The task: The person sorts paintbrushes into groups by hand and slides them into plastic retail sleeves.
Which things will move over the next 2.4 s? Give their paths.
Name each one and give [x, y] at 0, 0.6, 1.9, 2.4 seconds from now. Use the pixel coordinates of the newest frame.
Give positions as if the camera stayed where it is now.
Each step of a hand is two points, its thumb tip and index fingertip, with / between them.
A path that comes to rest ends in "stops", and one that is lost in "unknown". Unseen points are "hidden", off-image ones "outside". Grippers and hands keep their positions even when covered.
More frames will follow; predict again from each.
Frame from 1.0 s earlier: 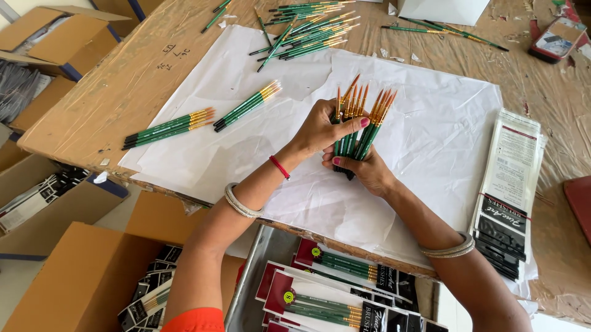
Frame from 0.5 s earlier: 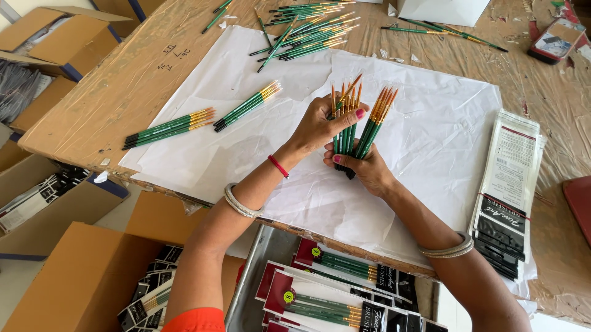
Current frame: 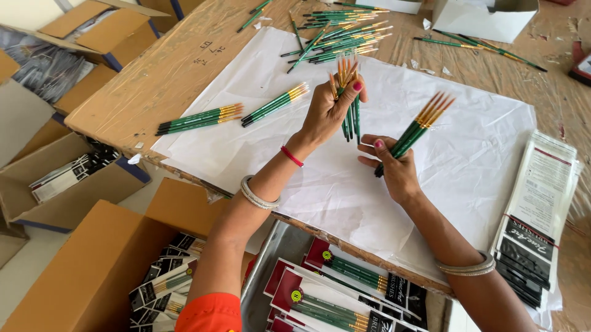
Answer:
bunch of green paintbrushes: [349, 101] [316, 115] stops
bunch of green paintbrushes: [413, 135] [430, 121] [379, 133] [378, 135]
left hand: [361, 84]/[363, 98] [340, 116]/[335, 113] [385, 119]/[384, 119] [393, 131]/[386, 124]
right hand: [375, 141]/[364, 139] [398, 135]/[392, 134] [355, 164]/[351, 156] [355, 164]/[349, 155]

